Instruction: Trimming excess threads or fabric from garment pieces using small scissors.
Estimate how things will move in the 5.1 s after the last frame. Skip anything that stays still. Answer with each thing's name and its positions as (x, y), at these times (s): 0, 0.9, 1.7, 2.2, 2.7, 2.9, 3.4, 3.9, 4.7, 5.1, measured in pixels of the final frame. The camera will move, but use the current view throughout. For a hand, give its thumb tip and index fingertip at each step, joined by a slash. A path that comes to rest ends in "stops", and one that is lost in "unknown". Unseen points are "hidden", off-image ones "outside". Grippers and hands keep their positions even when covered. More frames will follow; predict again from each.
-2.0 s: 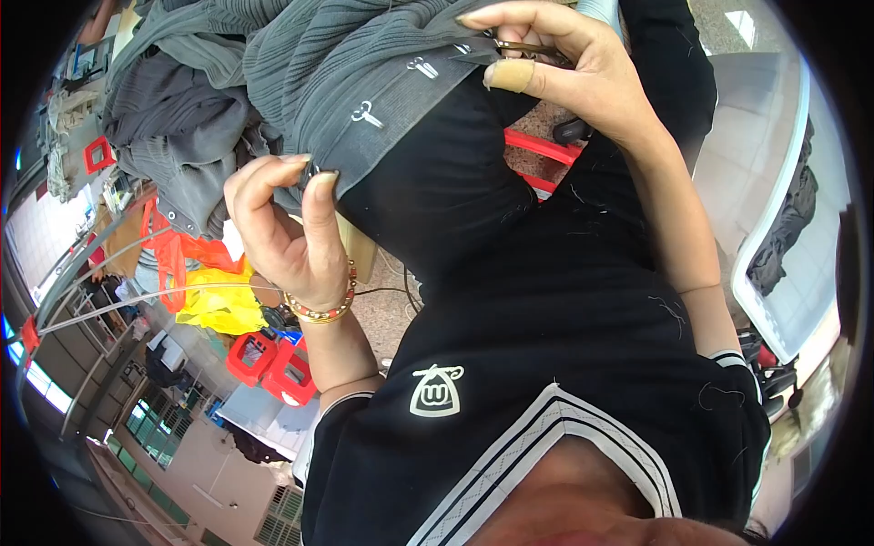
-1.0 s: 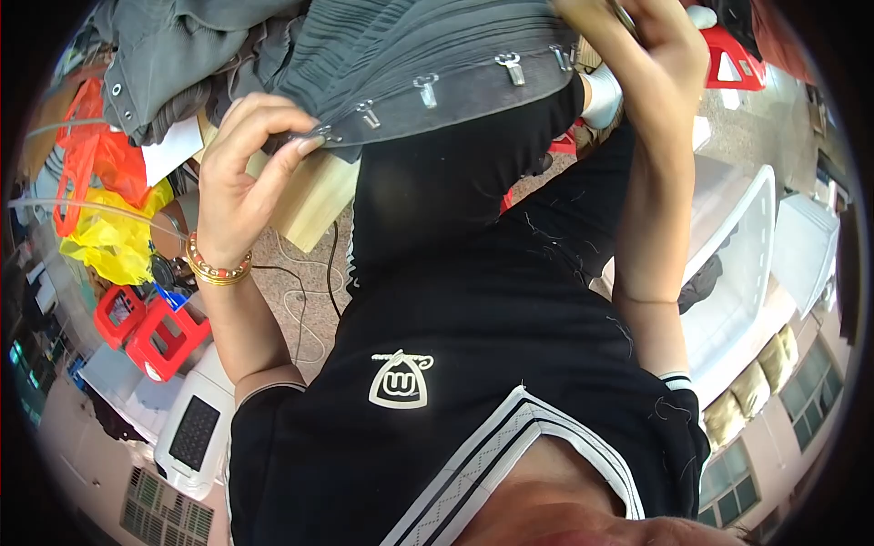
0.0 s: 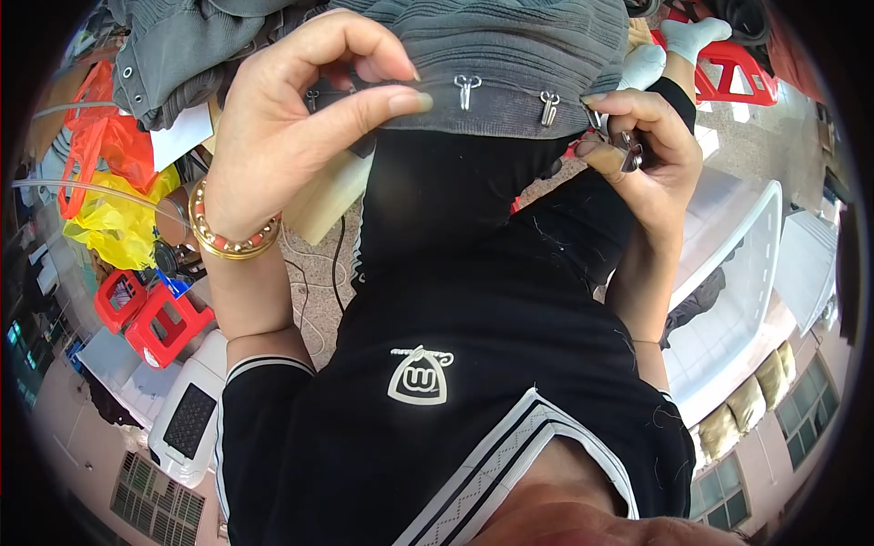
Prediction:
gray ribbed garment with metal hooks: (478, 61) (476, 69) (470, 73) (475, 65) (473, 52) (475, 47) (511, 52) (521, 41) (528, 36) (555, 32)
small metal thread snips: (617, 139) (618, 114) (535, 89) (543, 97) (550, 92) (557, 88) (646, 88) (605, 116) (592, 101) (615, 106)
left hand: (393, 105)/(393, 74) (386, 102)/(382, 82) (403, 67)/(419, 36) (403, 64)/(415, 33) (411, 66)/(426, 33) (408, 64)/(413, 29) (458, 115)/(484, 59) (481, 78)/(497, 69) (500, 51)/(491, 42) (524, 96)/(541, 51)
right hand: (570, 153)/(589, 102) (585, 144)/(604, 60) (540, 124)/(526, 45) (527, 126)/(552, 58) (550, 122)/(573, 73) (553, 116)/(582, 74) (608, 93)/(638, 57) (589, 140)/(606, 99) (582, 121)/(602, 90) (622, 108)/(642, 80)

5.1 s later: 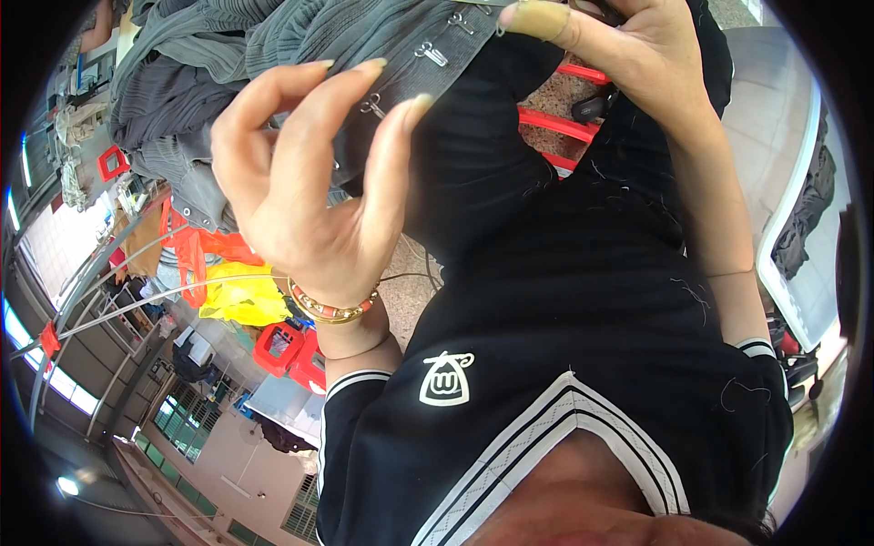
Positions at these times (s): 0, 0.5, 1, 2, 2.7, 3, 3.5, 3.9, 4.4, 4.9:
gray ribbed garment with metal hooks: (362, 38) (375, 10) (362, 0) (370, 46) (379, 84) (358, 84) (344, 86) (324, 97) (312, 101) (315, 96)
small metal thread snips: (485, 37) (536, 14) (504, 18) hidden (527, 23) (519, 28) (481, 18) (411, 44) (400, 63) (377, 82)
left hand: (396, 103)/(359, 69) (391, 72)/(381, 65) (360, 50)/(344, 55) (383, 142)/(324, 131) (313, 171)/(298, 155) (313, 151)/(293, 125) (312, 130)/(307, 125) (307, 132)/(295, 130) (298, 138)/(286, 131) (297, 134)/(286, 127)
right hand: (508, 27)/outside (524, 43)/outside (505, 60)/(493, 11) (520, 22)/outside (539, 44)/outside (526, 59)/(506, 3) (494, 59)/(459, 2) (439, 78)/(389, 30) (431, 94)/(377, 55) (389, 107)/(371, 54)

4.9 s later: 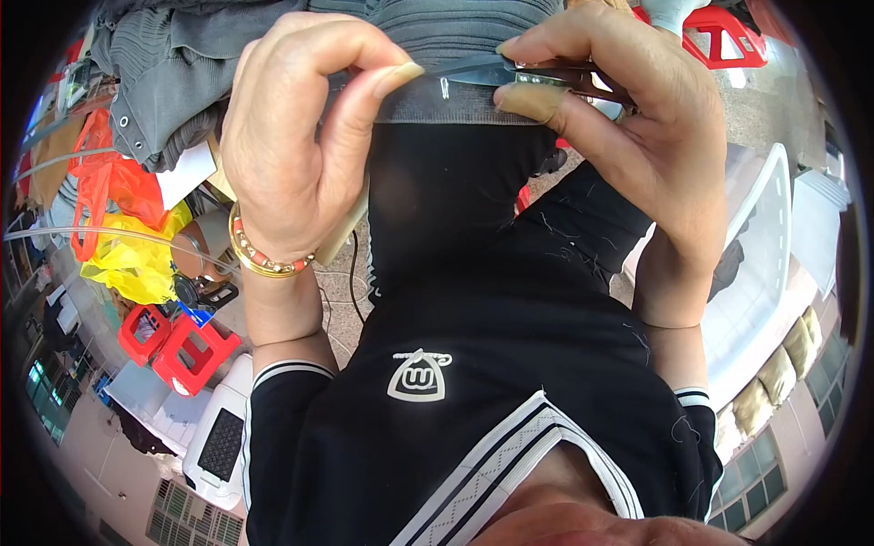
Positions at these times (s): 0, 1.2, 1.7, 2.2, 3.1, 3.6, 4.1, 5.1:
gray ribbed garment with metal hooks: (437, 41) (487, 27) (492, 20) (497, 22) (422, 40) (486, 37) (485, 27) (492, 29)
small metal thread snips: (526, 74) (588, 84) (569, 87) (587, 83) (598, 85) (588, 87) (578, 89) (575, 81)
left hand: (379, 66)/(378, 50) (435, 55)/(459, 40) (454, 44)/(478, 32) (453, 38)/(472, 25) (321, 114)/(305, 110) (464, 95)/(448, 66) (485, 89)/(480, 67) (484, 85)/(470, 59)
right hand: (519, 99)/(541, 50) (576, 119)/(584, 79) (562, 117)/(570, 74) (569, 100)/(579, 59) (580, 117)/(597, 70) (571, 111)/(588, 68) (566, 114)/(580, 66) (564, 103)/(571, 68)

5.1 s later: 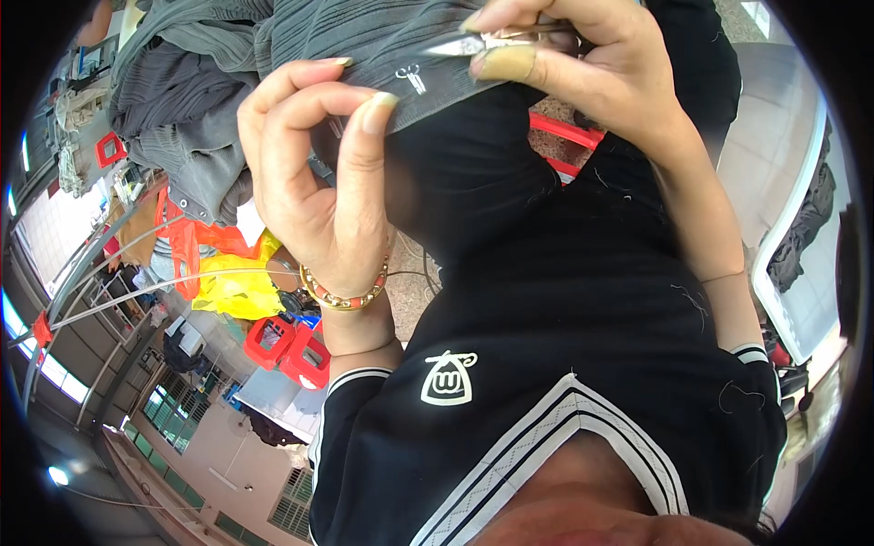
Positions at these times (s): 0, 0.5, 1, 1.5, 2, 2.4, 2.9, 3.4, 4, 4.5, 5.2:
gray ribbed garment with metal hooks: (369, 48) (410, 15) outside outside (414, 12) (379, 46) (351, 90) (375, 63) (388, 39) (364, 25) (382, 29)
small metal thread snips: (492, 40) (563, 23) (543, 47) (537, 41) (564, 16) (567, 31) (555, 48) (562, 40) (525, 33) (491, 39) (496, 39)
left hand: (394, 100)/(365, 87) (420, 74)/(417, 40) (429, 45)/(423, 40) (435, 24)/(426, 25) (374, 68)/(357, 55) (311, 141)/(297, 136) (323, 164)/(314, 151) (349, 105)/(333, 75) (368, 71)/(359, 61) (372, 54)/(360, 51) (355, 49)/(342, 41)
right hand: (490, 70)/(480, 29) (549, 49)/(549, 9) (535, 74)/(533, 32) (530, 69)/(528, 36) (549, 35)/(552, 12) (566, 76)/(573, 34) (558, 71)/(546, 33) (555, 70)/(545, 22) (522, 69)/(511, 15) (498, 75)/(487, 24) (494, 70)/(486, 32)

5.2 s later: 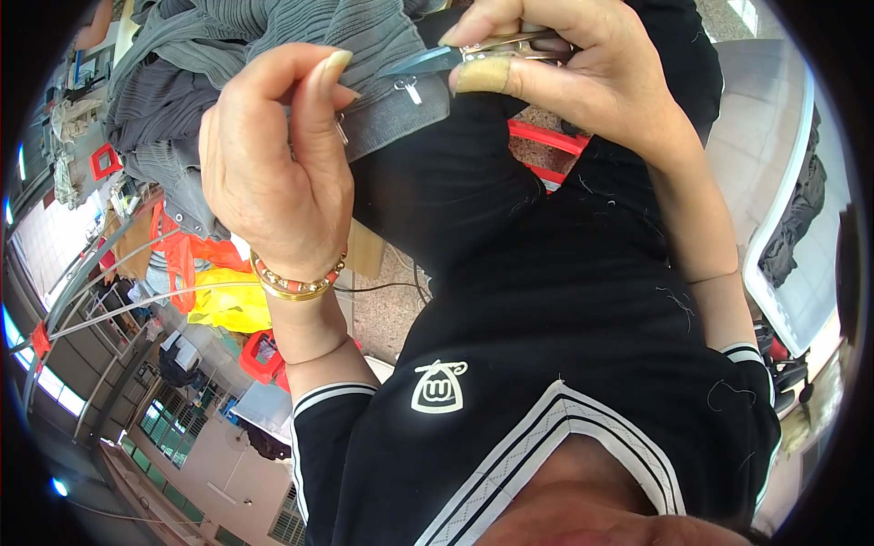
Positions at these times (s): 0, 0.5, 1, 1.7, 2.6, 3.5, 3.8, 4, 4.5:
gray ribbed garment with metal hooks: (362, 48) (338, 17) outside (401, 0) (414, 10) outside (456, 1) (481, 8) (486, 26)
small metal thread snips: (471, 53) (557, 10) (570, 11) (539, 9) (546, 13) hidden hidden hidden hidden
left hand: (337, 68)/(324, 61) (374, 90)/(375, 53) outside outside outside (345, 25)/outside (350, 15)/outside (334, 25)/outside (325, 52)/(381, 6)
right hand: (470, 83)/(462, 47) (559, 41)/(554, 1) (547, 44)/outside (522, 44)/outside (518, 44)/outside outside outside unknown

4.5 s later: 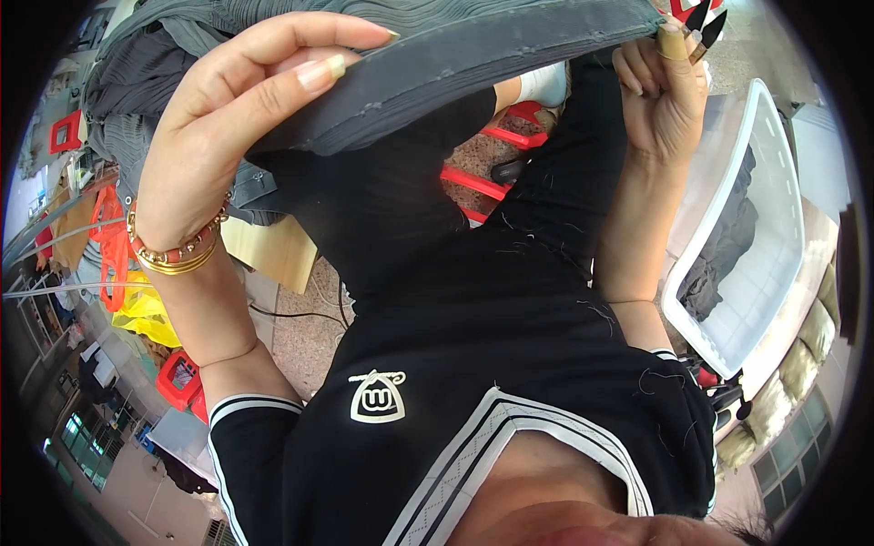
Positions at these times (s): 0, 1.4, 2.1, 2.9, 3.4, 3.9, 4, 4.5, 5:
gray ribbed garment with metal hooks: (437, 68) (353, 98) (336, 112) (331, 111) (300, 118) (342, 122) (359, 113) (372, 88) (362, 100)
small metal thread snips: (702, 30) (533, 57) (409, 114) (484, 89) (418, 71) (534, 22) (530, 35) (480, 85) (442, 93)
left hand: (317, 64)/(363, 38) (276, 129)/(290, 68) (286, 105)/(307, 59) (208, 125)/(231, 86) (232, 156)/(239, 138) (256, 100)/(288, 82) (283, 88)/(316, 72) (400, 9)/outside (390, 27)/(416, 12)
right hand: (674, 27)/(669, 46) (502, 75)/(504, 37) (416, 154)/(381, 85) (462, 115)/(457, 57) (407, 97)/(394, 48) (561, 32)/(524, 8) (527, 32)/(484, 15) (464, 114)/(449, 46) (448, 122)/(412, 63)

